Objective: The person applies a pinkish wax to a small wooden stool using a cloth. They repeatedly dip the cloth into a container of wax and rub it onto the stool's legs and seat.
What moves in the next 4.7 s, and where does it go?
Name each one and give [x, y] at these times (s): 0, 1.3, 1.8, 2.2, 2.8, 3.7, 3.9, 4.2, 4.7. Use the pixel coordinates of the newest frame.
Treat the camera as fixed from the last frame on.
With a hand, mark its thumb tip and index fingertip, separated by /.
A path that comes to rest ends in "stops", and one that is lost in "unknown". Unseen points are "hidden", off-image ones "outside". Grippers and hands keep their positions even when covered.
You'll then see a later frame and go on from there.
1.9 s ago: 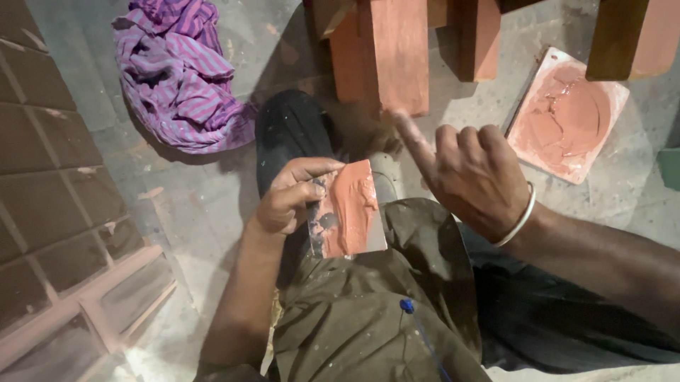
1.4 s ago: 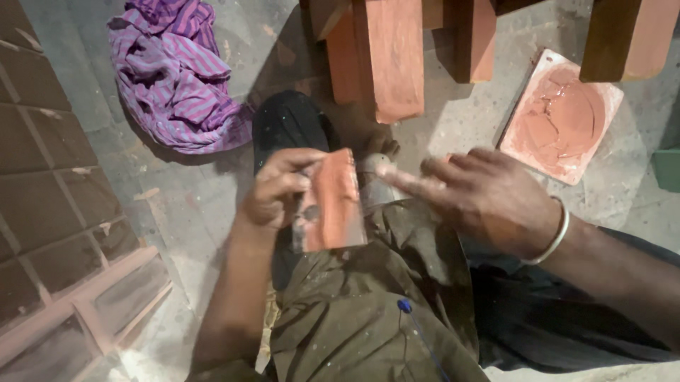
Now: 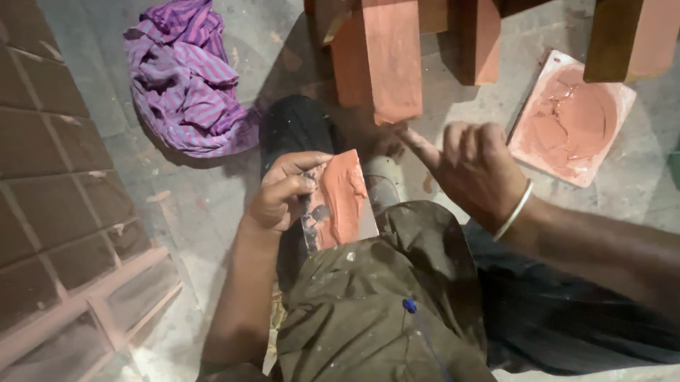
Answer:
flat metal putty scraper: [339, 203] [448, 240] [458, 229] [465, 212] [494, 226] [555, 154] [535, 153] [501, 153] [485, 154]
left hand: [305, 184]/[328, 161] [432, 216]/[460, 214] [440, 200]/[468, 200] [445, 177]/[471, 174] [477, 187]/[516, 182] [524, 125]/[553, 114] [511, 121]/[540, 106] [477, 124]/[500, 114] [463, 128]/[488, 120]
right hand: [437, 175]/[403, 123] [515, 230]/[486, 196] [486, 265]/[459, 213] [513, 304]/[470, 267] [557, 268]/[558, 232] [623, 123]/[678, 84] [585, 116]/[671, 76] [596, 125]/[646, 92] [621, 108]/[673, 68]

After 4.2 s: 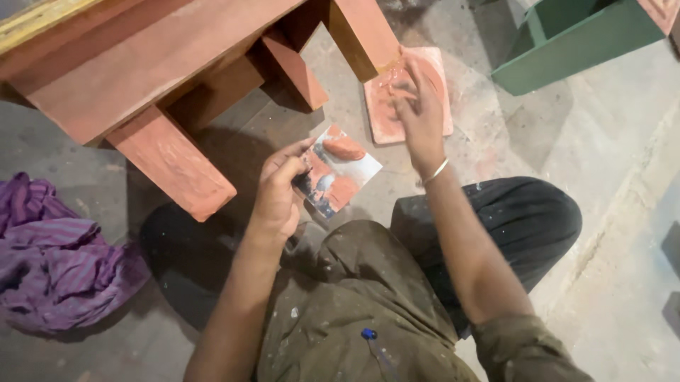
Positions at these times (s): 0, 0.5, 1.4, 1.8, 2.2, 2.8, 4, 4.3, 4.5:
flat metal putty scraper: [337, 171] [325, 180] [341, 191] [323, 195] [334, 194] [318, 195] [337, 205] [367, 260] [354, 258]
left hand: [302, 162]/[316, 143] [293, 172]/[309, 153] [309, 173]/[328, 154] [294, 179]/[313, 162] [310, 176]/[330, 158] [290, 181]/[308, 165] [300, 192]/[321, 174] [328, 231]/[353, 212] [319, 234]/[350, 212]
right hand: [394, 106]/[408, 65] [399, 86]/[408, 43] [388, 92]/[397, 58] [386, 102]/[417, 45] [386, 180]/[362, 153] [425, 106]/[417, 62] [401, 264]/[357, 230] [411, 279]/[387, 210] [415, 261]/[396, 228]

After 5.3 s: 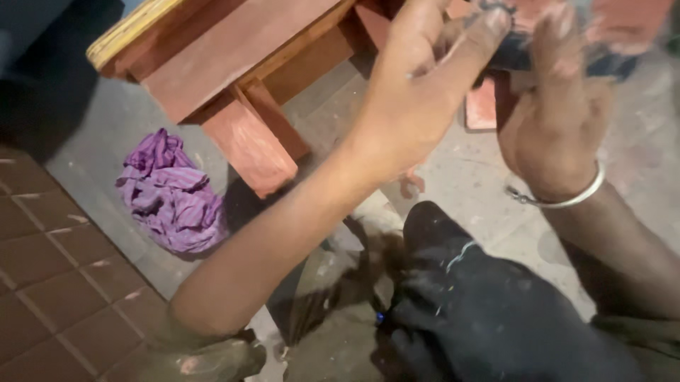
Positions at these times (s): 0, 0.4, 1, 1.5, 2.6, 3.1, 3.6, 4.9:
flat metal putty scraper: [568, 32] [451, 136] [326, 113] [274, 144] [256, 98] [249, 98] [261, 94] [262, 98]
small wooden stool: [271, 53] [271, 53] [307, 44] [238, 56] [228, 49] [246, 52] hidden [264, 54]
left hand: [510, 5]/outside [333, 69]/[319, 101] [251, 39]/outside outside outside outside unknown
right hand: [562, 44]/[526, 28] [448, 150]/[439, 148] [337, 119]/[327, 116] [287, 164]/[278, 158] [252, 108]/[250, 102] [253, 106]/[241, 105] [258, 106]/[249, 102] [262, 105]/[253, 100]

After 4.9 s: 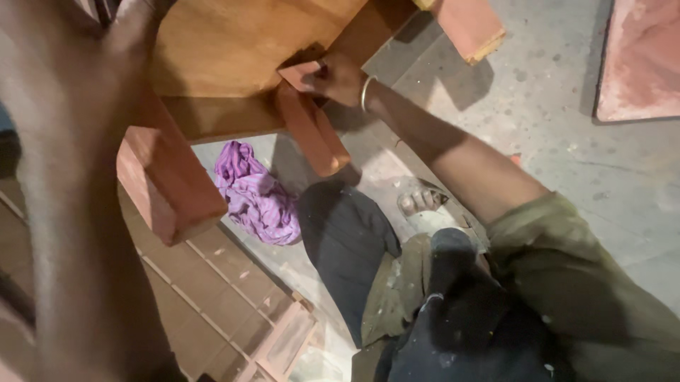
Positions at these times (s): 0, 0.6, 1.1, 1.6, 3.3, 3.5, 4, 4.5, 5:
flat metal putty scraper: [301, 76] [338, 102] [333, 113] [331, 104] [337, 111] [368, 178] outside outside outside
small wooden stool: [250, 64] hidden hidden hidden hidden [259, 85] [310, 35] [284, 23] [276, 24]
right hand: [300, 86]/[293, 80] [354, 125]/[332, 110] [348, 128]/[335, 114] [335, 115]/[322, 109] [342, 122]/[341, 117] [383, 170]/[366, 163] outside outside outside

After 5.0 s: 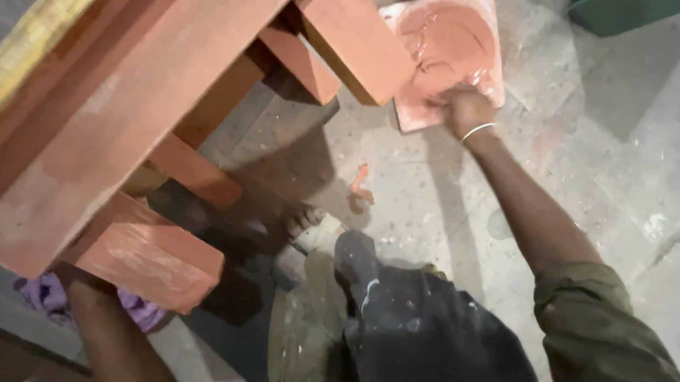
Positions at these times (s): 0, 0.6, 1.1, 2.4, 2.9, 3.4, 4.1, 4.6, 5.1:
flat metal putty scraper: [444, 102] [466, 117] [465, 95] [478, 98] [452, 123] [342, 125] [199, 179] [130, 117] [161, 137]
small wooden stool: [170, 106] [253, 98] [180, 66] [196, 75] [209, 108] [190, 31] stops
left hand: [158, 177]/[116, 160] [125, 184]/[109, 175] [103, 161]/[96, 169] [170, 207]/[142, 193] [129, 241]/[95, 229] [271, 268]/[269, 229] [147, 193]/[157, 146] [75, 141]/[74, 102] [99, 162]/[99, 113]
right hand: [448, 104]/[445, 96] [471, 118]/[464, 112] [474, 113]/[474, 110] [476, 115]/[466, 103] [458, 126]/[448, 117] [384, 153]/[372, 136] [325, 173]/[240, 172] [280, 157]/[205, 130] outside

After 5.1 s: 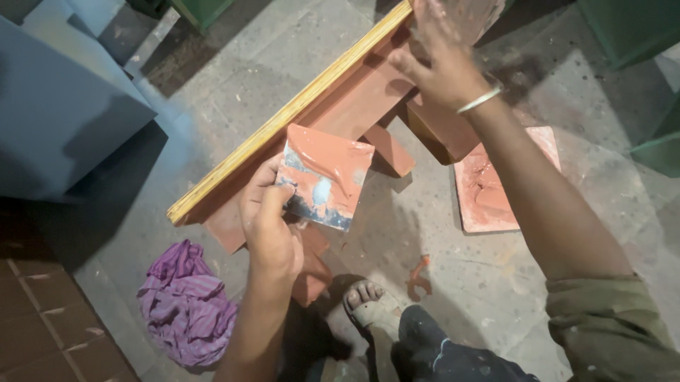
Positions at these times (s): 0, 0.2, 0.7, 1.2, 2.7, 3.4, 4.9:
flat metal putty scraper: [323, 177] [318, 178] [318, 183] [310, 186] [283, 195] [275, 207] [284, 261]
left hand: [284, 186]/[295, 158] [282, 187]/[293, 159] [280, 192]/[291, 165] [271, 195]/[282, 164] [245, 208]/[255, 177] [236, 220]/[248, 187] [245, 257]/[262, 222]
right hand: [390, 61]/outside [418, 62]/[418, 14] [405, 64]/[388, 21] [375, 68]/[366, 18] [350, 101]/[364, 25] [357, 79]/[346, 22] [328, 204]/[265, 213]

